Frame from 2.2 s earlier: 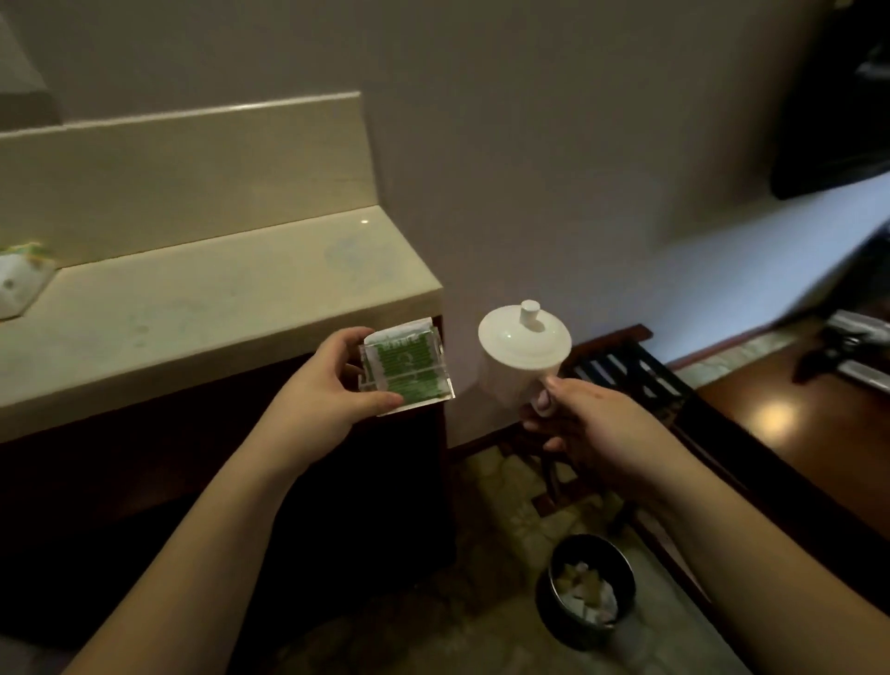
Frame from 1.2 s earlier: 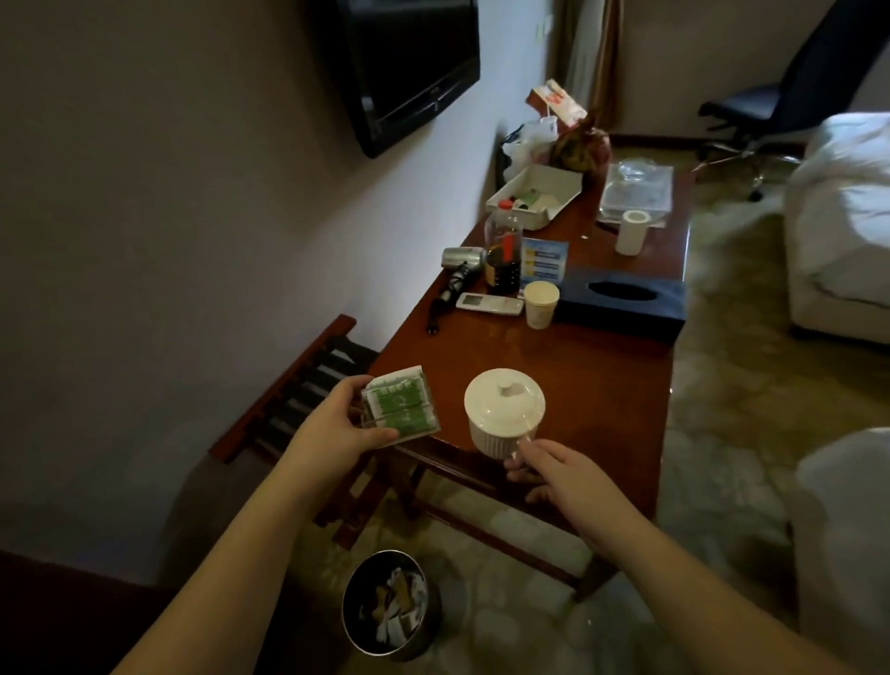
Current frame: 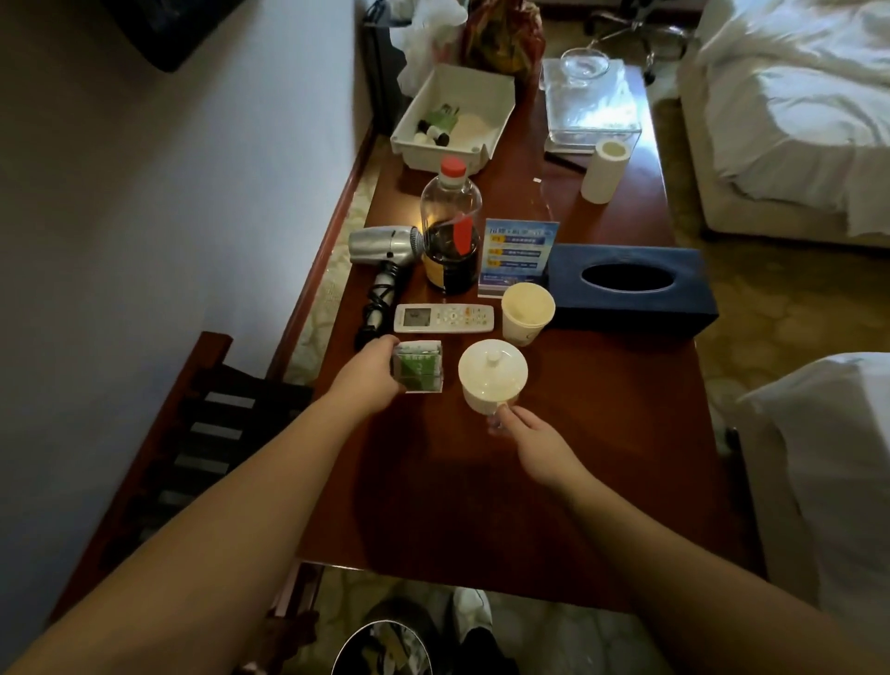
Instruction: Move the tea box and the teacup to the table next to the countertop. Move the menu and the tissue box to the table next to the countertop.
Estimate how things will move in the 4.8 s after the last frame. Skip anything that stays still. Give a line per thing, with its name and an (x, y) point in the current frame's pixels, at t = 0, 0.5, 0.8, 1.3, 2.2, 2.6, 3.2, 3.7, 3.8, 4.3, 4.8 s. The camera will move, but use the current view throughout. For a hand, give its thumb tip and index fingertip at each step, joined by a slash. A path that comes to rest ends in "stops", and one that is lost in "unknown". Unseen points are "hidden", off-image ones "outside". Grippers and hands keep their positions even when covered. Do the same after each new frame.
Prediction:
left hand: (404, 383)/(397, 336) (394, 372)/(400, 337) (388, 374)/(390, 330) (386, 423)/(369, 382) unknown
right hand: (504, 402)/(487, 418) (485, 389)/(469, 404) (480, 387)/(478, 391) (513, 440)/(521, 427) unknown

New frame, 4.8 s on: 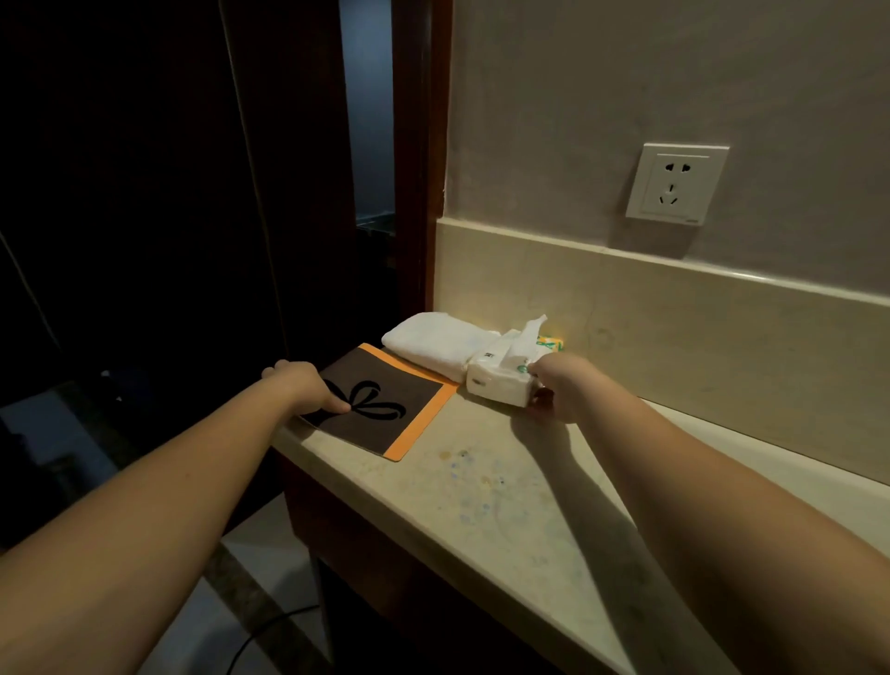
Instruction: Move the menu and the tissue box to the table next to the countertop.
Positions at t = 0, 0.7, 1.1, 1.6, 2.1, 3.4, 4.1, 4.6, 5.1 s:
gray and orange menu: (377, 399) (354, 391) (305, 462) outside hidden hidden hidden hidden hidden
white soft tissue pack: (510, 369) (515, 358) (563, 380) outside hidden hidden hidden hidden hidden
left hand: (347, 405)/(300, 378) (308, 396)/(301, 388) (240, 481)/(243, 456) outside outside unknown
right hand: (528, 371)/(526, 379) (521, 353)/(524, 360) (576, 398)/(566, 403) unknown

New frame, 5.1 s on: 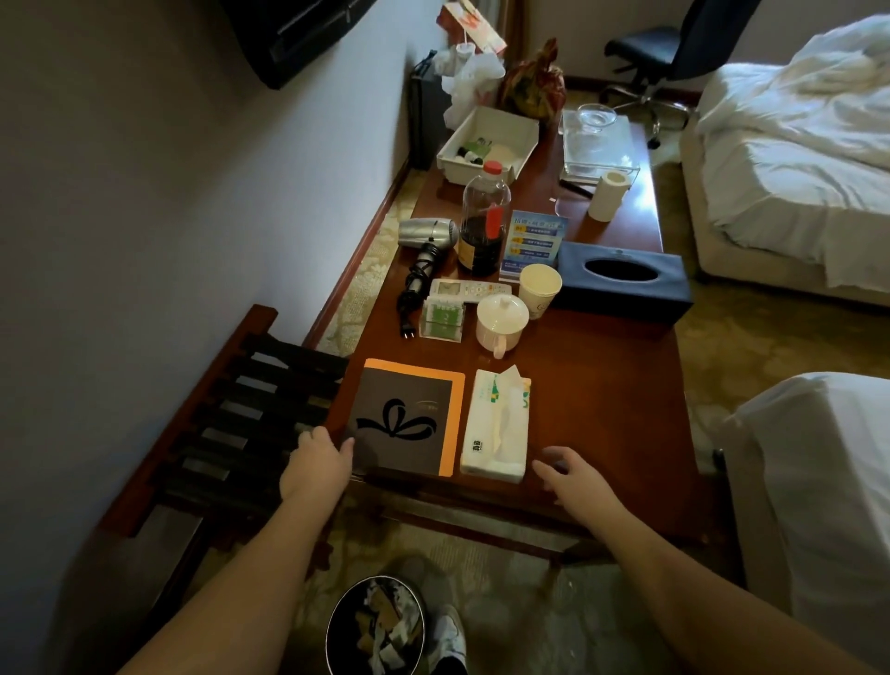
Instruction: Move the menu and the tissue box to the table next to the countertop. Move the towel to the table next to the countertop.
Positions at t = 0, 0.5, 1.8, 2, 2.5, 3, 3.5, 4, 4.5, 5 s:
left hand: (349, 435)/(326, 435) (344, 557)/(333, 556) unknown
right hand: (534, 460)/(544, 443) (583, 525)/(576, 517) unknown

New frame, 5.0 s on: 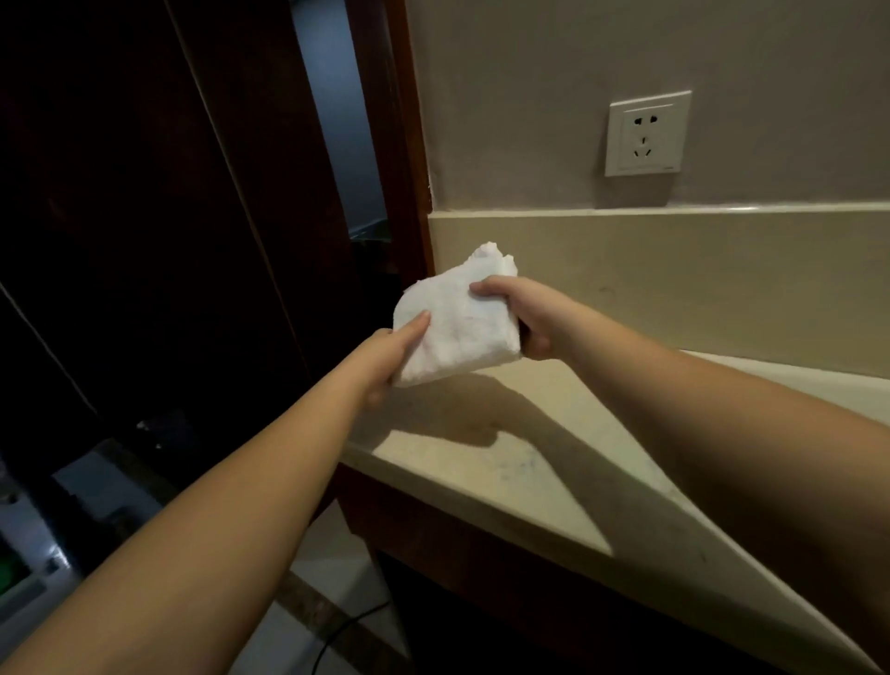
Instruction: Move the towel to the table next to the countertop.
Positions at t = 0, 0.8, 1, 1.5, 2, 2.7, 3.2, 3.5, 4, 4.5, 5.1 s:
folded white towel: (458, 320) outside outside hidden hidden hidden hidden hidden hidden hidden hidden
left hand: (432, 310)/(428, 339) outside/(692, 653) outside unknown
right hand: (464, 287)/(471, 306) outside outside unknown

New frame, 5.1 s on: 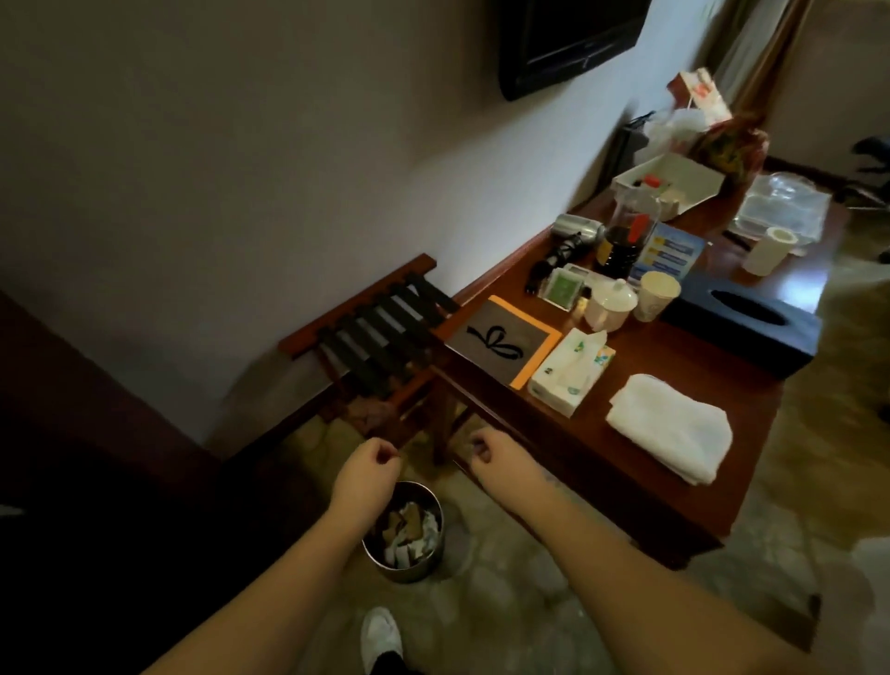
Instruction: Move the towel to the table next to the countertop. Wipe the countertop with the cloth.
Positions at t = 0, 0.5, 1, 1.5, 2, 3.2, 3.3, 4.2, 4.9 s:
brown cleaning cloth: (370, 415) (370, 415) (370, 415) (366, 419) (342, 402) outside outside hidden hidden
left hand: (400, 453)/(400, 448) (333, 436)/(334, 438) (356, 422)/(365, 418) (350, 416)/(357, 414) (312, 373)/(343, 392) outside unknown
right hand: (469, 452)/(467, 434) (404, 445)/(403, 442) (384, 413)/(393, 408) (367, 410)/(374, 415) (340, 388)/(342, 388) outside outside unknown

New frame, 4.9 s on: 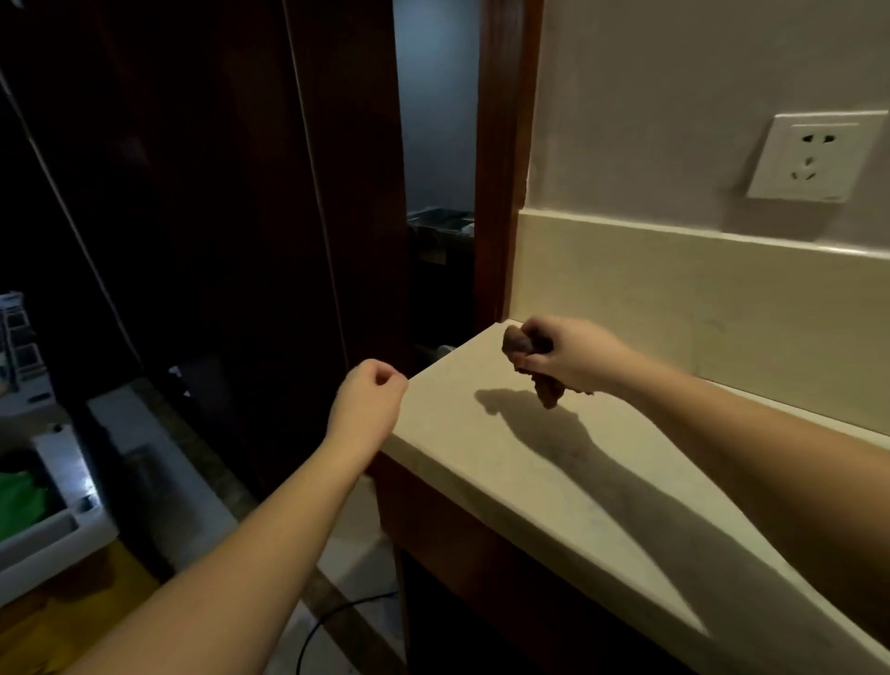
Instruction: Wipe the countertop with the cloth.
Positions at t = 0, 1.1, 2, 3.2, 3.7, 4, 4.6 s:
brown cleaning cloth: (533, 362) (481, 330) (499, 324) (427, 385) (395, 396) (412, 433) (447, 377)
left hand: (401, 372)/(401, 371) (396, 375)/(399, 385) (395, 375)/(396, 381) (369, 398)/(384, 398) (363, 403)/(373, 403) (379, 390)/(391, 394) (412, 374)/(410, 377)
right hand: (518, 354)/(519, 343) (478, 331)/(480, 330) (490, 324)/(497, 327) (422, 387)/(419, 382) (392, 398)/(390, 391) (408, 434)/(397, 427) (438, 375)/(433, 371)

